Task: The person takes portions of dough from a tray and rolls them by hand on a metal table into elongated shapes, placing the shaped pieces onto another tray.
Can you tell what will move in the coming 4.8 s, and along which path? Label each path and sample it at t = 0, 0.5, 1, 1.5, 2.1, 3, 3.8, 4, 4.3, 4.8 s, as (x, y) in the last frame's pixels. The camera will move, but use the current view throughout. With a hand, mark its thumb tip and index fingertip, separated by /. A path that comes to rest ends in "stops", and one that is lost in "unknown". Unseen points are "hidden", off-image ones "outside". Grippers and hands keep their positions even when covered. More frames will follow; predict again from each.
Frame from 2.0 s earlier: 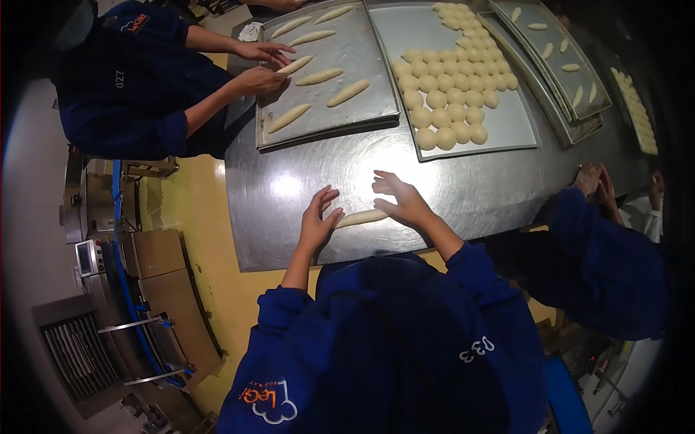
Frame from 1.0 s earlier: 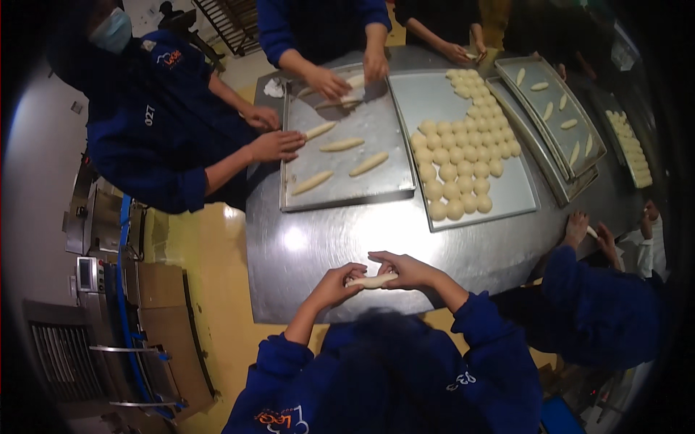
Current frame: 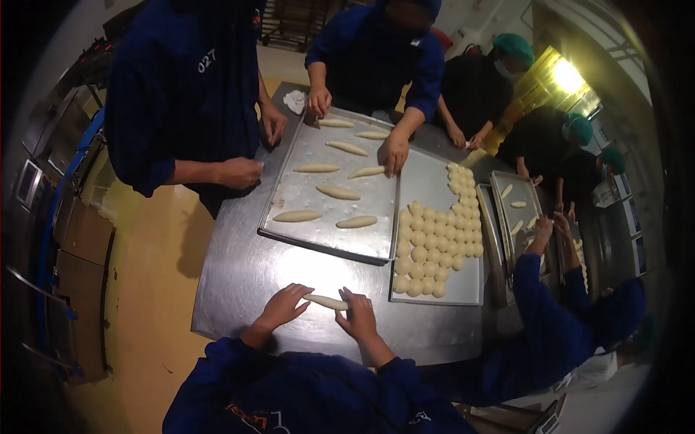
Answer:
elongated dough piece: (326, 302) (326, 298) (329, 299) (328, 299) (331, 298) (331, 298) (304, 217) (305, 218) (307, 216) (300, 216)
left hand: (309, 303)/(313, 290) (308, 298)/(312, 286) (314, 302)/(317, 288) (314, 302)/(318, 288) (317, 299)/(320, 288) (319, 301)/(325, 286) (289, 216)/(295, 204) (287, 216)/(294, 207) (283, 214)/(284, 209) (258, 256)/(252, 238)
right hand: (339, 311)/(345, 291) (339, 306)/(344, 288) (343, 306)/(349, 287) (341, 309)/(345, 289) (342, 308)/(347, 289) (339, 306)/(346, 279) (316, 224)/(314, 196) (323, 226)/(324, 199) (331, 221)/(327, 207) (350, 286)/(349, 269)

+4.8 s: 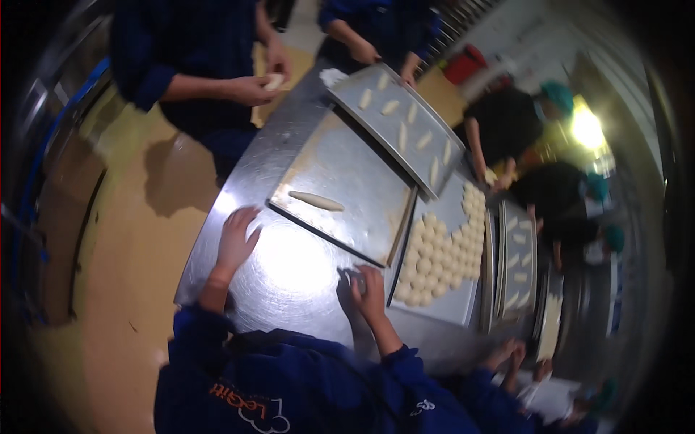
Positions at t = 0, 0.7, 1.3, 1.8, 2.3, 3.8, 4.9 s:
pale dough piece: (440, 228) (440, 228) (427, 223) (413, 224) (478, 242) hidden (335, 321)
left hand: (262, 234)/(260, 213) (280, 287)/(280, 260) (303, 306)/(308, 281) (300, 310)/(304, 285) (305, 302)/(308, 280) (328, 305)/(334, 302) (332, 330)/(341, 318)
right hand: (352, 284)/(356, 267) (363, 316)/(366, 308) (422, 225)/(426, 210) (411, 229)/(417, 222) (467, 242)/(489, 237) (332, 316)/(342, 300) (336, 330)/(347, 304)

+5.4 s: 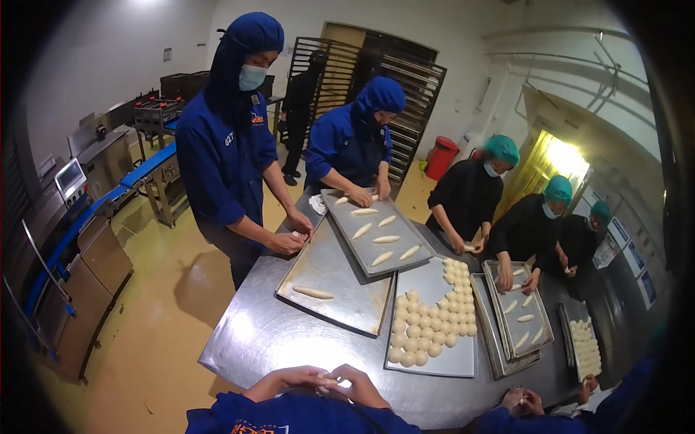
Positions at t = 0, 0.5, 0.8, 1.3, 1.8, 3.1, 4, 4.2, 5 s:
pale dough piece: (327, 379) (325, 366) (325, 361) (328, 362) (327, 362) (341, 366) stops
left hand: (324, 383)/(332, 382) (323, 370)/(331, 364) (324, 364)/(329, 360) (327, 362)/(331, 360) (329, 365)/(334, 363) (337, 368)/(337, 362) (325, 365)/(328, 362) (316, 366)/(319, 364) (318, 380)/(327, 363)
right hand: (327, 387)/(328, 376) (331, 376)/(341, 353) (330, 376)/(337, 356) (340, 374)/(343, 355) (334, 373)/(340, 352) (340, 371)/(342, 359) (344, 371)/(345, 365) (350, 376)/(349, 370) (345, 385)/(343, 373)

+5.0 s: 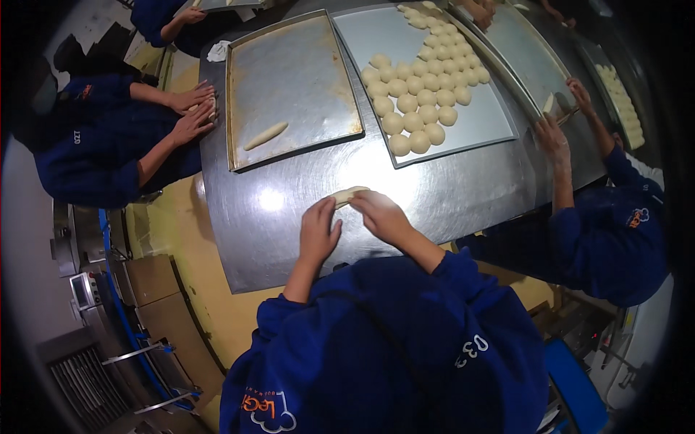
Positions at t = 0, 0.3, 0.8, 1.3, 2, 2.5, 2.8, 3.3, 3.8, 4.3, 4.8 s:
pale dough piece: (346, 196) (342, 199) (339, 204) (346, 224) (335, 216) (339, 213) (338, 221) (341, 228) (336, 219) (341, 216) (343, 215)
left hand: (336, 222)/(331, 200) (343, 232)/(341, 210) (322, 198)/(314, 175) (345, 233)/(327, 202) (331, 227)/(318, 199) (324, 206)/(312, 182) (334, 226)/(318, 192) (325, 229)/(309, 202) (323, 229)/(315, 211) (315, 230)/(311, 222) (314, 232)/(312, 225)
right hand: (366, 212)/(355, 201) (359, 225)/(347, 212) (347, 188)/(337, 167) (351, 230)/(344, 208) (349, 215)/(342, 198) (344, 201)/(334, 167) (344, 225)/(327, 189) (353, 221)/(344, 188) (356, 220)/(336, 194) (366, 212)/(362, 203) (373, 210)/(372, 204)

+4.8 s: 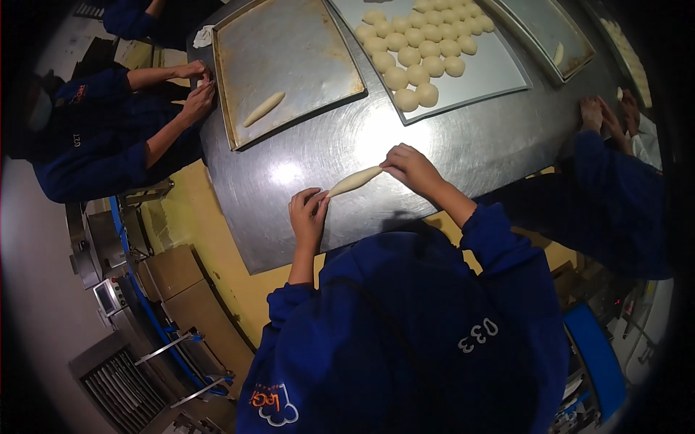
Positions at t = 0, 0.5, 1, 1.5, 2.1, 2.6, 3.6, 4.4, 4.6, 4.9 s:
pale dough piece: (355, 180) (356, 181) (352, 181) (303, 80) (325, 140) (340, 184) (343, 183) (342, 183) (344, 183) (311, 159)
left hand: (326, 201)/(324, 194) (331, 212)/(316, 186) (339, 192)/(335, 165) (303, 101)/(294, 84) (317, 162)/(312, 147) (332, 200)/(327, 185) (323, 210)/(323, 196) (340, 190)/(333, 169) (339, 188)/(339, 170) (315, 165)/(309, 140)
right hand: (386, 172)/(385, 166) (393, 181)/(382, 151) (373, 177)/(341, 147) (328, 76)/(302, 60) (352, 142)/(331, 126) (372, 175)/(360, 163) (395, 170)/(381, 157) (373, 171)/(351, 145) (377, 171)/(347, 146) (361, 142)/(332, 109)

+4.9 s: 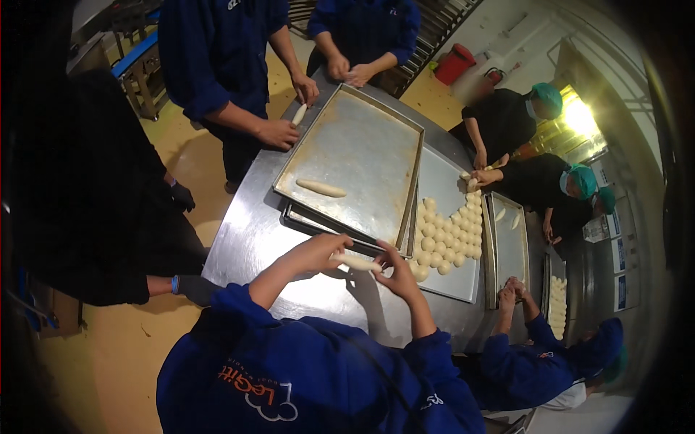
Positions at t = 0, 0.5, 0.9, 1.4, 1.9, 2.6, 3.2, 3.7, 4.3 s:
pale dough piece: (357, 261) (366, 216) stops
left hand: (340, 262)/(350, 244) (349, 216)/(359, 203) (347, 212)/(351, 207) (352, 222)/(350, 215) (299, 287)/(307, 269) (290, 303)/(297, 284) (289, 303)/(294, 288) (288, 300)/(295, 287) (282, 304)/(289, 290)
right hand: (373, 272)/(379, 240) (385, 222)/(384, 201) (389, 221)/(386, 209) (380, 227)/(389, 211) (363, 308)/(369, 291) (388, 305)/(394, 292) (389, 310)/(397, 296) (389, 307)/(397, 293) (383, 316)/(392, 302)

